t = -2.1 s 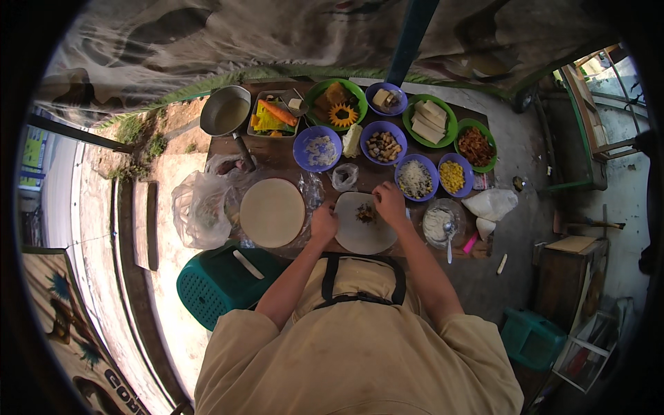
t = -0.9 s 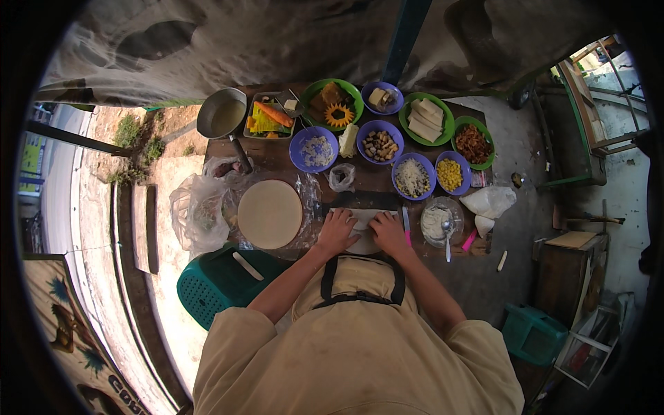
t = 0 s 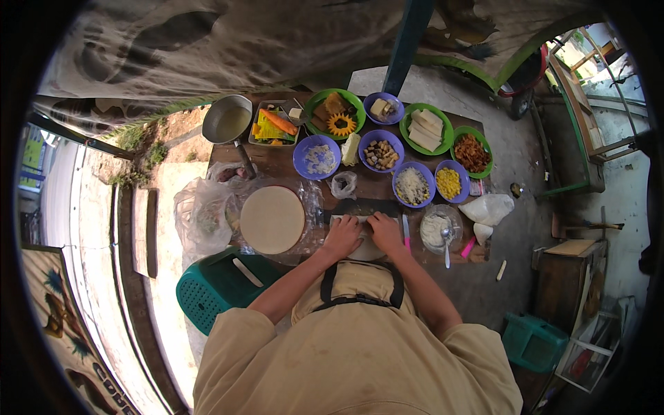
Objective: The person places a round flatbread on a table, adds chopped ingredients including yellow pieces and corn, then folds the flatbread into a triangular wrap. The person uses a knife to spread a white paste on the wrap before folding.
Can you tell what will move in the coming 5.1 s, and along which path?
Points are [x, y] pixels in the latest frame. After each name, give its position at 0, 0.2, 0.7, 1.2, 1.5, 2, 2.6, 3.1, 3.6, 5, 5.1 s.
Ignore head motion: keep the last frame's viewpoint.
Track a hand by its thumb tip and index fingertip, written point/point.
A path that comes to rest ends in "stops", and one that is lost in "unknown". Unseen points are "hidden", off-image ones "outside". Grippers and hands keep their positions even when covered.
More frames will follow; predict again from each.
left hand: [360, 241]/[360, 226] [360, 241]/[359, 226] [357, 230]/[355, 224] [358, 226]/[360, 216] [357, 226]/[359, 217] [358, 227]/[359, 217] [356, 236]/[359, 227] [356, 236]/[358, 227] [357, 236]/[357, 231] [355, 198]/[354, 192] [352, 196]/[351, 191]
right hand: [370, 227]/[370, 223] [370, 228]/[370, 222] [371, 226]/[370, 219] [372, 226]/[370, 218] [372, 228]/[370, 217] [372, 229]/[370, 216] [370, 228]/[369, 220] [369, 233]/[368, 228] [372, 235]/[370, 229] [454, 241]/[458, 242] [453, 237]/[456, 237]

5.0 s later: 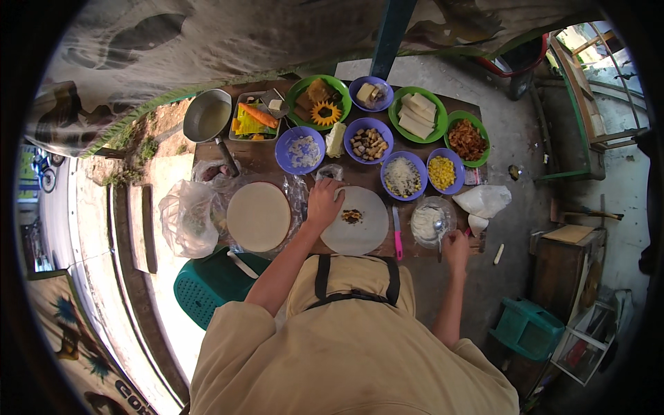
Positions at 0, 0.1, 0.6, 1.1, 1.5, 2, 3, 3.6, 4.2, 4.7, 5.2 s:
purple bowl of corn kernels: [444, 171] [444, 171] [444, 171] [444, 171] [445, 172] [448, 166] [336, 202] [334, 198] [315, 196] [319, 195] [320, 192]
left hand: [341, 192]/[341, 185] [339, 190]/[337, 184] [321, 206]/[319, 203] [324, 209]/[322, 206] [322, 211]/[320, 208] [329, 202]/[330, 201] [311, 197]/[313, 187] [309, 194]/[312, 185] [289, 196]/[292, 186] [294, 193]/[296, 184] [294, 192]/[296, 181]
right hand: [448, 234]/[451, 234] [446, 230]/[449, 230] [394, 244]/[402, 235] [416, 234]/[419, 230] [459, 182]/[461, 178] [464, 179]/[464, 171] [338, 215]/[342, 200] [344, 206]/[345, 203] [366, 214]/[366, 208] stops

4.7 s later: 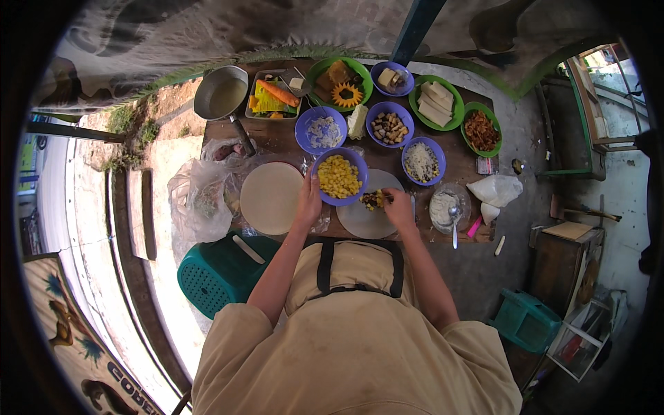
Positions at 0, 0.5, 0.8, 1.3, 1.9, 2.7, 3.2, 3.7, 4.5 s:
purple bowl of corn kernels: [339, 176] [340, 174] [340, 173] [339, 171] [341, 170] [346, 175] [356, 179] [355, 177] [344, 173]
left hand: [314, 174]/[315, 165] [315, 172]/[316, 162] [315, 170]/[316, 161] [312, 169]/[314, 159] [315, 169]/[316, 158] [320, 173]/[321, 162] [332, 175]/[335, 165] [329, 178]/[329, 169] [321, 173]/[319, 161]
right hand: [386, 199]/[384, 191] [383, 199]/[382, 193] [385, 188]/[383, 181] [376, 196]/[369, 190] [382, 196]/[375, 189] [374, 211]/[371, 206] [363, 193]/[367, 182] [360, 196]/[359, 191] [376, 197]/[373, 191]

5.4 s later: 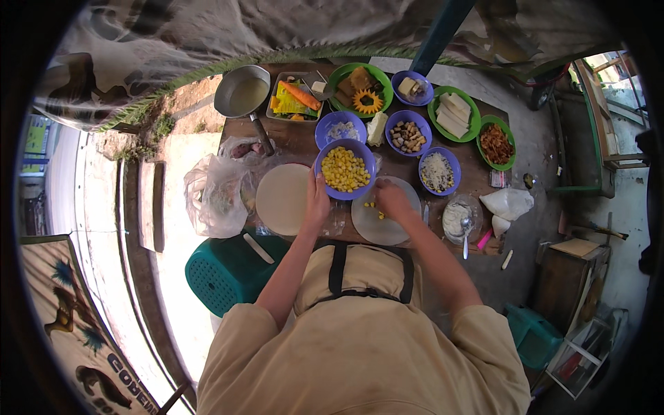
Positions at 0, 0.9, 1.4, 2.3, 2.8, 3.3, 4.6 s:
purple bowl of corn kernels: [345, 169] [350, 166] [353, 166] [355, 168] [357, 169] [359, 171] [375, 179]
left hand: [318, 174]/[318, 162] [323, 170]/[325, 160] [325, 169]/[329, 158] [328, 169]/[329, 158] [330, 170]/[332, 159] [331, 173]/[332, 161] [354, 175]/[356, 162]
right hand: [380, 199]/[377, 196] [377, 205]/[380, 199] [386, 199]/[386, 195] [384, 200]/[378, 194] [378, 218]/[381, 215] [394, 211]/[397, 207] [384, 210]/[379, 198]

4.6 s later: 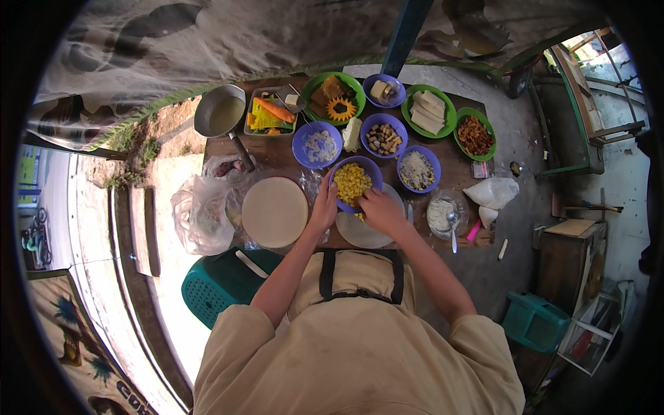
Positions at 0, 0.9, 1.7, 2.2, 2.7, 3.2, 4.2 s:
purple bowl of corn kernels: [354, 184] [344, 179] [339, 178] [448, 175] [461, 172] stops
left hand: [333, 183]/[334, 169] [323, 180]/[320, 167] [314, 180]/[318, 171] [427, 171]/[423, 162] [353, 197]/[350, 189] [357, 201]/[362, 193] [354, 210]/[360, 205]
right hand: [367, 213]/[361, 203] [376, 209]/[373, 205] [381, 197]/[380, 192] [466, 187]/[462, 184] [479, 181]/[477, 181] [443, 180]/[442, 176] [377, 204]/[376, 202]

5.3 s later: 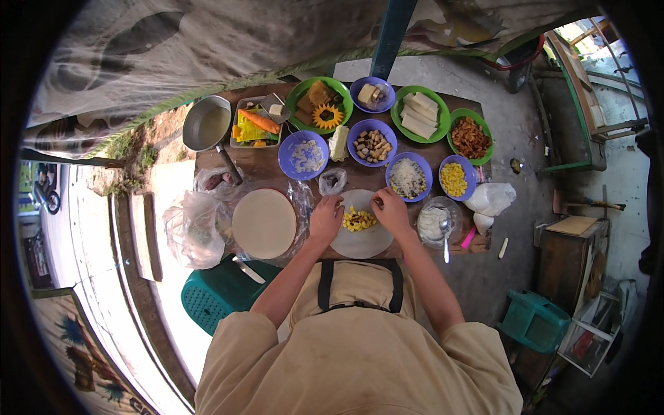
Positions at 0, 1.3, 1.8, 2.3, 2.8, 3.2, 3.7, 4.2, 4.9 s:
left hand: [342, 209]/[341, 200] [337, 222]/[333, 217] [339, 222]/[335, 217] [344, 224]/[342, 216] [354, 223]/[354, 216] [360, 221]/[359, 217] [335, 215]/[330, 203] [335, 208]/[333, 199] [339, 221]/[343, 210]
right hand: [376, 205]/[376, 199] [406, 176]/[405, 167] [410, 172]/[410, 167] [367, 214]/[365, 207] [367, 219]/[369, 216] [369, 220]/[370, 217] [365, 220]/[366, 217] [372, 213]/[372, 208] [372, 219]/[372, 216]

